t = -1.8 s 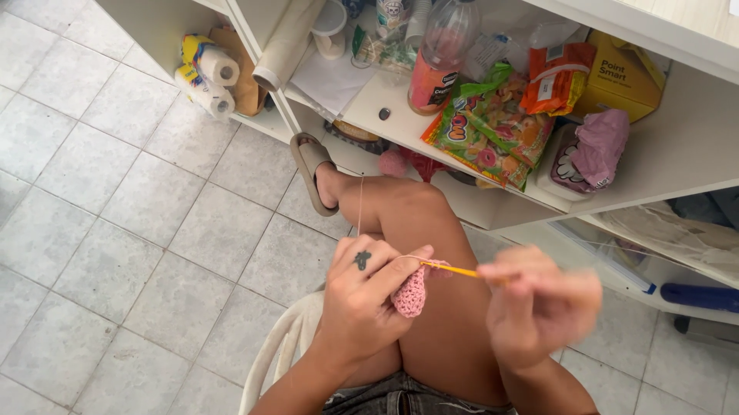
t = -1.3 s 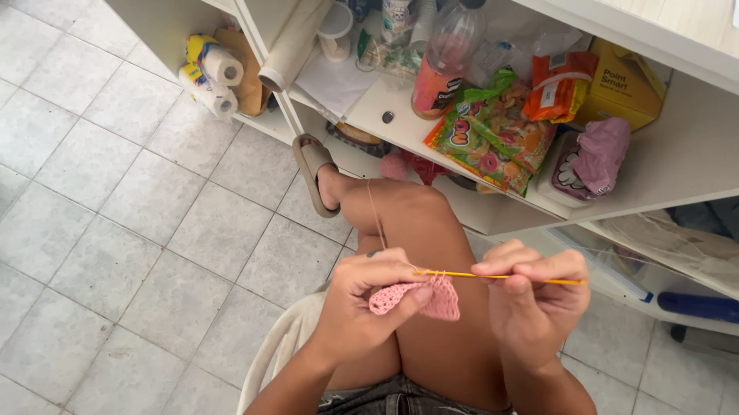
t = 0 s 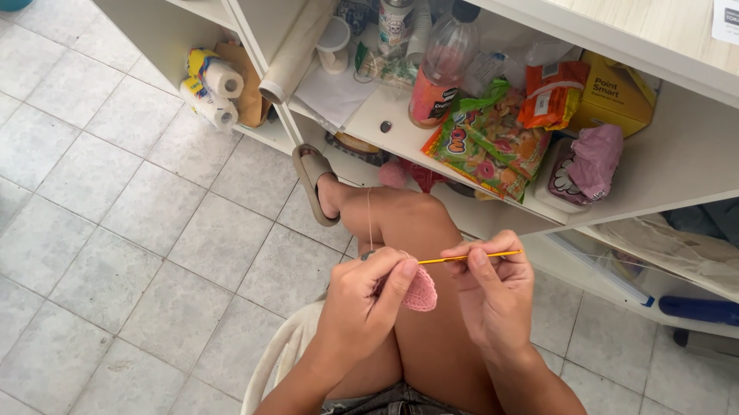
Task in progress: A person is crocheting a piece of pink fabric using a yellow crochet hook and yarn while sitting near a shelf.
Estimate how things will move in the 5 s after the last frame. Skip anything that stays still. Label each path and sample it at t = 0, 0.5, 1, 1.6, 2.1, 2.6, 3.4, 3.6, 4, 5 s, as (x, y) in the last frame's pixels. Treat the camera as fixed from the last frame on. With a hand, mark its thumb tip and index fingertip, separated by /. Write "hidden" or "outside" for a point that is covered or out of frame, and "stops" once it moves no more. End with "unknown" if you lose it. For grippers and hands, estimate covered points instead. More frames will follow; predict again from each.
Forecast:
yellow crochet hook: (465, 258) (458, 238) (454, 227) (435, 223) (401, 180) (433, 187) (445, 182) (447, 185) (467, 216) (477, 240)
pink crocheted piece: (418, 290) (412, 270) (412, 262) (380, 273) (365, 228) (393, 231) (408, 233) (412, 235) (413, 250) (412, 256)
pink yarn strand: (369, 221) (367, 215) (365, 213) (432, 212) (568, 206) (455, 275) (440, 251) (441, 253) (463, 248) (468, 247)
left hand: (410, 261)/(425, 285) (399, 245)/(396, 277) (394, 243)/(404, 262) (349, 247)/(370, 266) (337, 207)/(353, 234) (367, 213)/(388, 224) (382, 222)/(397, 228) (383, 221)/(399, 233) (442, 252)/(430, 241) (441, 250)/(446, 237)
right hand: (476, 253)/(481, 255) (441, 256)/(431, 258) (433, 259)/(441, 243) (465, 158)/(465, 166) unknown

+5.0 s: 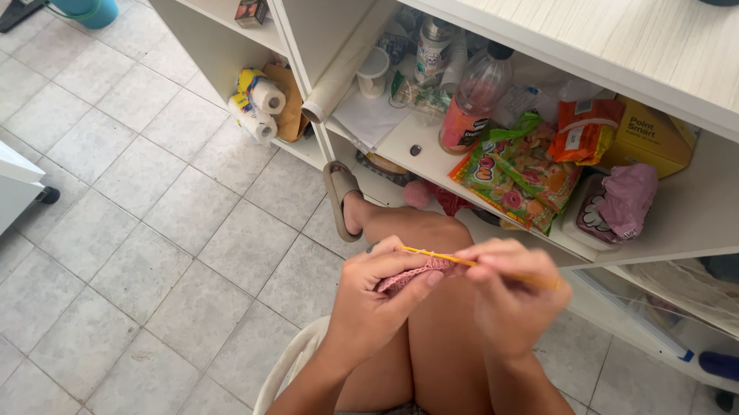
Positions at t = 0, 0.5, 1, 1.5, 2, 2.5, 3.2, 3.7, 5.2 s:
yellow crochet hook: (476, 265) (511, 242) (497, 300) (468, 278) (514, 261) (472, 307) (525, 288) (492, 275) (503, 279)
pink crocheted piece: (412, 274) (417, 281) (422, 275) (422, 284) (435, 289) (427, 299) (436, 349) (435, 310) (424, 306)
pink yarn strand: (467, 271) (470, 270) (471, 267) (469, 264) (468, 260) (469, 254) (453, 270) (442, 253) (435, 252)
left hand: (439, 271)/(446, 259) (442, 278)/(447, 264) (435, 267)/(443, 257) (442, 273)/(450, 259) (442, 279)/(453, 267) (441, 281)/(447, 261) (442, 339)/(444, 340) (441, 301)/(450, 285) (430, 296)/(446, 287)
right hand: (469, 268)/(483, 265) (511, 239)/(527, 229) (486, 301)/(521, 305) (473, 287)/(488, 284) (527, 257)/(534, 254) (477, 319)/(493, 322) (533, 285)/(537, 281) (504, 268)/(513, 271) (512, 280)/(518, 275)

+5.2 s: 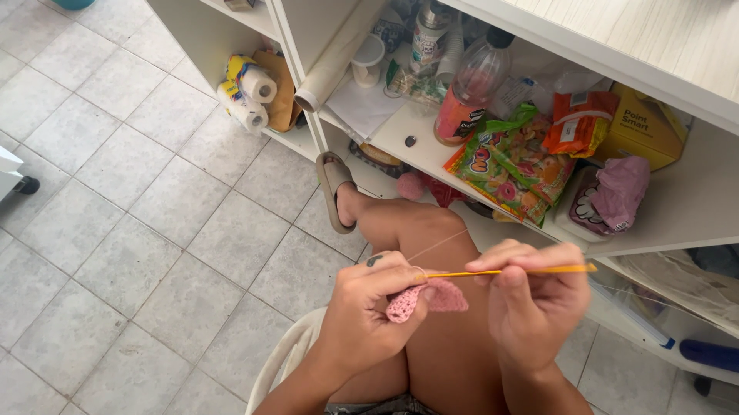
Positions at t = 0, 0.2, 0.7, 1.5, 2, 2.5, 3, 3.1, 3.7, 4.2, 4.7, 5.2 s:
yellow crochet hook: (506, 271) (515, 303) (467, 287) (518, 281) (457, 303) (516, 264) (464, 296) (455, 294) (516, 263) (490, 259) (474, 278) (496, 258)
pink crocheted piece: (425, 299) (426, 294) (416, 286) (422, 282) (417, 277) (425, 276) (421, 280) (421, 285) (434, 316) (425, 285) (412, 288) (416, 326)
pink yarn strand: (436, 244) (438, 245) (444, 242) (438, 240) (439, 236) (432, 235) (424, 220) (417, 222) (402, 225) (384, 215) (386, 219) (392, 224)
left hand: (431, 289)/(447, 279) (438, 287)/(444, 271) (440, 283)/(445, 269) (428, 274)/(437, 259) (424, 272)/(432, 258) (425, 270)/(441, 260) (422, 266)/(429, 249) (425, 269)/(436, 257) (434, 303)/(433, 306) (430, 274)/(439, 264) (435, 280)/(444, 265) (419, 313)/(419, 320)
right hand: (516, 272)/(520, 267) (515, 306)/(540, 301) (460, 291)/(480, 291) (514, 278)/(552, 280) (449, 305)/(474, 310) (524, 260)/(541, 258) (475, 310)/(499, 319) (458, 307)/(480, 314) (526, 261)/(533, 257) (501, 255)/(515, 255) (481, 282)/(489, 276) (509, 251)/(512, 249)

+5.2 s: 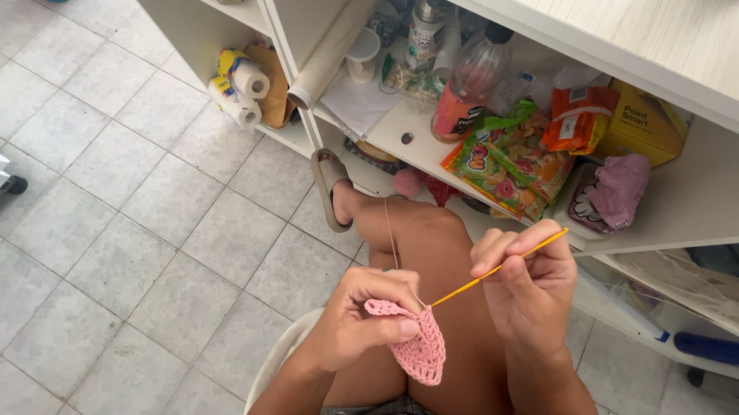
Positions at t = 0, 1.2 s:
yellow crochet hook: (499, 267) (472, 264)
pink crocheted piece: (417, 340) (429, 299)
left hand: (419, 326)/(420, 333) (414, 271)/(418, 292)
right hand: (512, 261)/(515, 258) (478, 259)/(484, 262)

